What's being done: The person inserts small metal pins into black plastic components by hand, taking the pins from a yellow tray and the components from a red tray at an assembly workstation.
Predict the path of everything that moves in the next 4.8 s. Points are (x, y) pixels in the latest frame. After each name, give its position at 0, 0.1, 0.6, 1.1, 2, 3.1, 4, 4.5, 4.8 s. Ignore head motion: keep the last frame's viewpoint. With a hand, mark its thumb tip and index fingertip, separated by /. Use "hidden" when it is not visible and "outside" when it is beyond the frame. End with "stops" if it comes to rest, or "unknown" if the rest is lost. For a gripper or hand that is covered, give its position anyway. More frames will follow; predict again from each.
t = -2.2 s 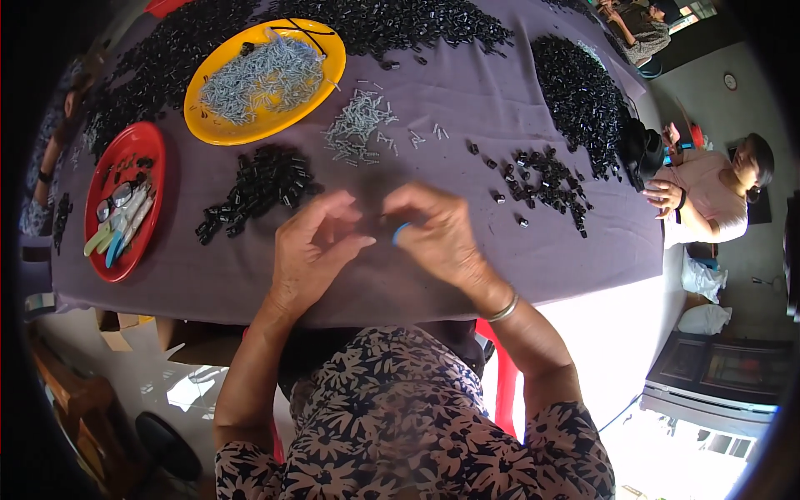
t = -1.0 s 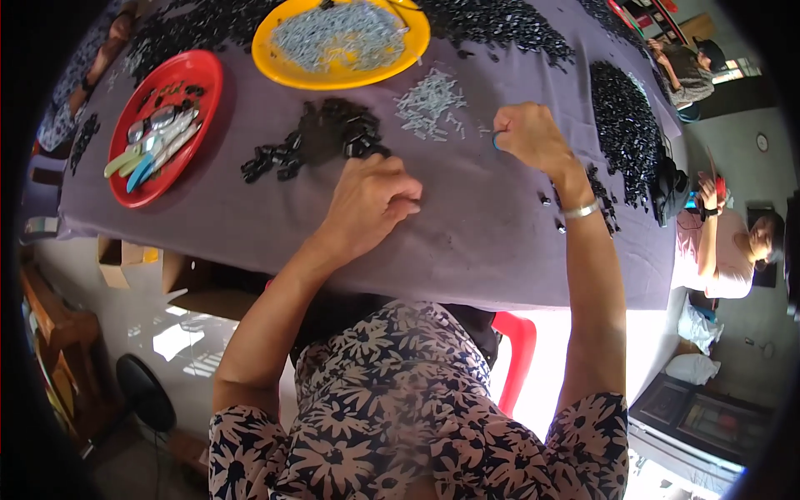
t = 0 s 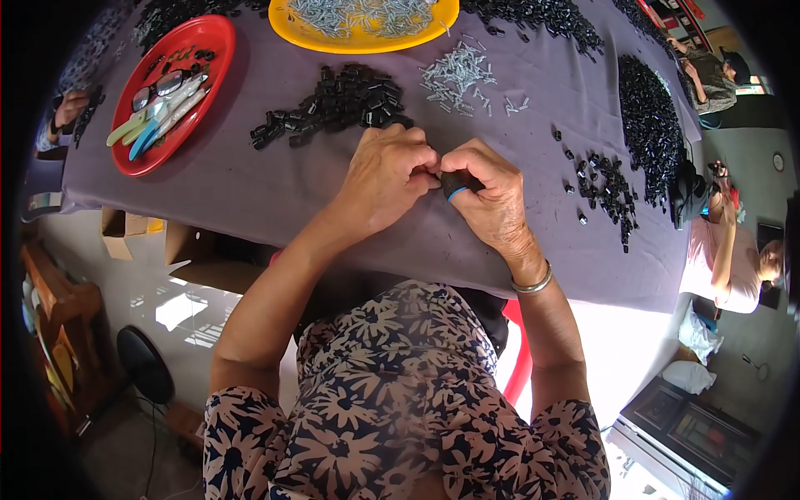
small black plastic component: (436, 176) (436, 178) (439, 173) (432, 174) (419, 174) (437, 177) (436, 177) hidden hidden
left hand: (431, 184)/(426, 174) (429, 184)/(427, 175) (433, 181)/(430, 172) (412, 179)/(416, 169) (410, 179)/(413, 169) (432, 186)/(431, 176) (428, 185)/(428, 177) (430, 191)/(441, 162) (407, 192)/(428, 149)
right hand: (454, 178)/(445, 165) (455, 178)/(445, 167) (465, 179)/(449, 162) (434, 188)/(425, 169) (478, 193)/(471, 166) (516, 200)/(518, 190) (459, 187)/(448, 167) (459, 189)/(446, 173) (442, 190)/(430, 174)

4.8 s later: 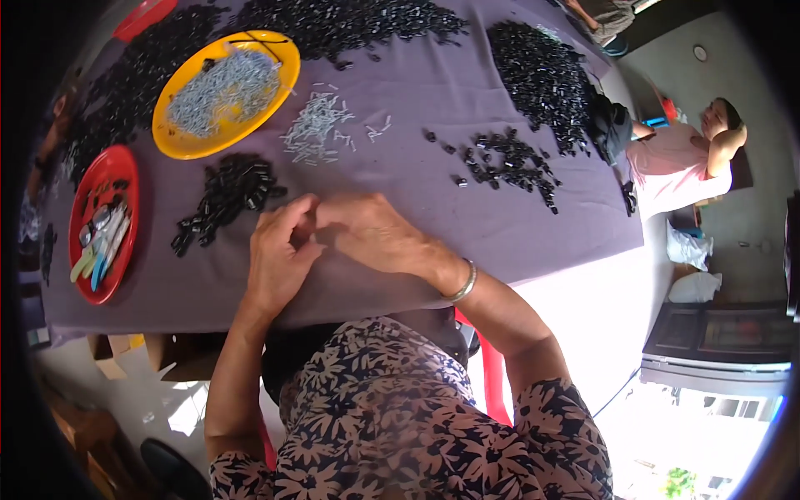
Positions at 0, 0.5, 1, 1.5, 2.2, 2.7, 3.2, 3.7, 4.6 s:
left hand: (313, 246)/(314, 202) (320, 239)/(311, 193) (302, 229)/(300, 219) (257, 207)/(252, 195) (258, 209)/(263, 198) (266, 203)/(266, 197) (293, 215)/(287, 195) (328, 240)/(321, 218) (320, 233)/(316, 224)
right hand: (335, 234)/(319, 225) (338, 229)/(329, 227) (347, 227)/(336, 222) (442, 238)/(431, 229) (438, 247)/(425, 227) (496, 141)/(482, 134) (401, 168)/(387, 152) (353, 232)/(326, 223) (402, 126)/(390, 122)

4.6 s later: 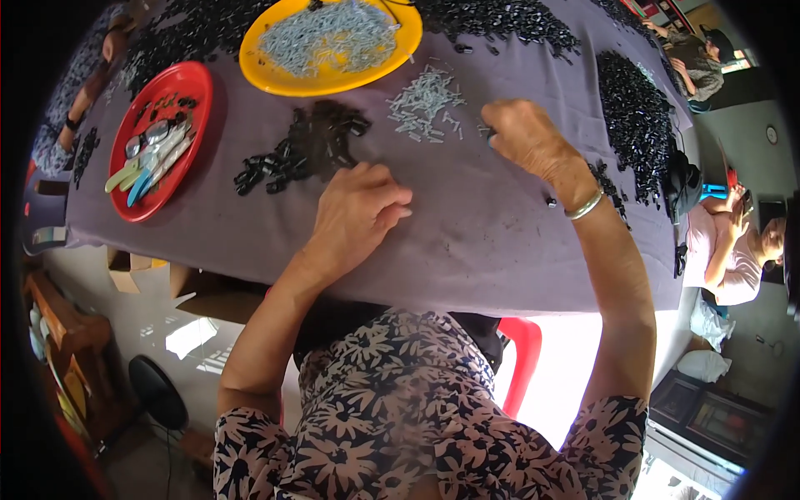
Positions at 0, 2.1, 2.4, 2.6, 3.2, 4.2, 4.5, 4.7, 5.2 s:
small black plastic component: hidden (393, 204) (402, 201) (406, 199) (409, 199) (395, 209) (393, 203) (391, 199) (387, 190)
left hand: (401, 212)/(401, 203) (392, 210)/(389, 201) (397, 208)/(394, 201) (401, 208)/(398, 199) (402, 207)/(400, 204) (391, 208)/(392, 203) (384, 211)/(394, 192) (386, 209)/(396, 167) (390, 215)/(396, 170)
right hand: (505, 129)/(495, 121) (550, 211)/(535, 182) (567, 215)/(554, 195) (557, 208)/(543, 191) (426, 195)/(415, 186) (425, 211)/(403, 204) (424, 213)/(405, 203) (419, 219)/(402, 201) (408, 200)/(395, 196)

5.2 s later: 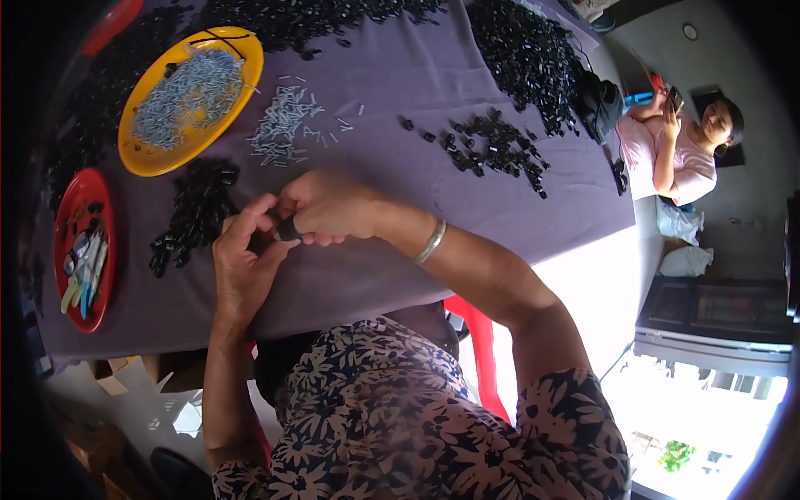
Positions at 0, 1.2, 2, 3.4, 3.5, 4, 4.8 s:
bunch of black plastic components: (415, 2) (415, 2) (415, 2) (415, 2) (415, 2) (415, 2) (407, 20)
left hand: (290, 244)/(276, 201) (234, 233)/(239, 214) (236, 233)/(241, 221) (240, 232)/(242, 219) (234, 230)/(239, 218) (246, 239)/(248, 229) (245, 261)/(245, 249)
right hand: (297, 225)/(287, 224) (458, 169)/(461, 133) (416, 268)/(402, 239) (475, 159)/(464, 133) (439, 150)/(429, 115) (472, 115)/(476, 109) (416, 11)/(408, 6)

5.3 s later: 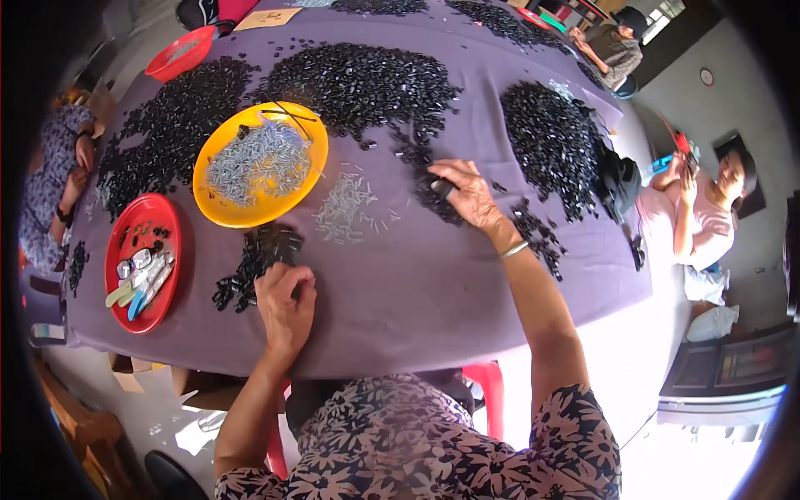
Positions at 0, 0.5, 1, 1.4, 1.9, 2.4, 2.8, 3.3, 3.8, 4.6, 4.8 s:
bunch of black plastic components: (435, 190) (443, 226) (435, 222) stops
small black plastic component: hidden hidden hidden hidden hidden (367, 308) hidden hidden hidden (352, 298) (354, 298)
left hand: (306, 282)/(308, 280) (306, 278)/(308, 275) (310, 276)/(310, 275) (313, 277)/(310, 276) (313, 282)/(314, 278) (371, 324)/(361, 289) (347, 307)/(343, 296) (352, 306)/(350, 297) (348, 307)/(356, 291) (351, 302)/(345, 266) (352, 301)/(348, 266)
right hand: (438, 185)/(432, 171) (512, 192)/(491, 181) (460, 225)/(445, 212) (467, 247)/(445, 235) (458, 266)/(442, 258) (383, 311)/(372, 304) (402, 271)/(381, 261) (394, 215)/(392, 210) (390, 210)/(392, 202) (381, 287)/(366, 287) (368, 293)/(357, 290)

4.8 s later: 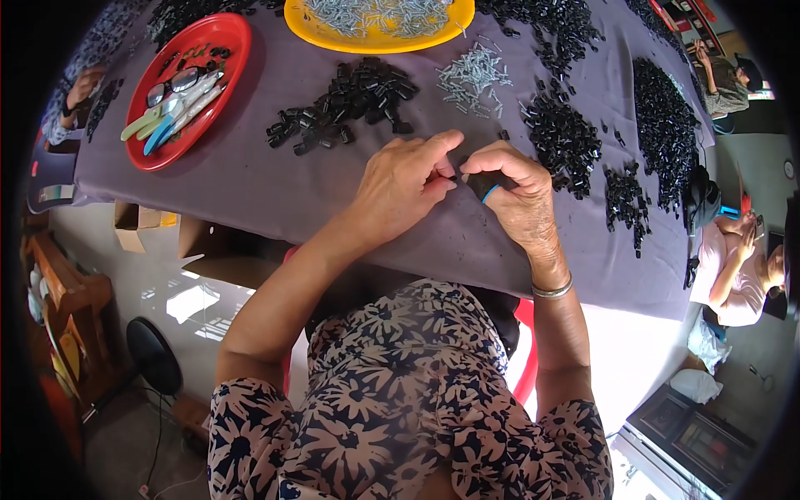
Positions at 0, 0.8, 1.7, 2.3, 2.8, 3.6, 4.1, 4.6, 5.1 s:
left hand: (445, 183)/(463, 138) (441, 180)/(458, 135) (434, 180)/(454, 128) (443, 181)/(457, 134) (445, 179)/(462, 130) (445, 179)/(461, 129) (438, 184)/(456, 124) (438, 185)/(446, 122) (428, 196)/(451, 141)
right hand: (470, 179)/(465, 170) (471, 177)/(462, 165) (465, 191)/(453, 175) (524, 147)/(516, 126) (488, 167)/(475, 153) (488, 188)/(460, 174) (477, 192)/(453, 173) (448, 170)/(451, 164) (444, 178)/(445, 171)

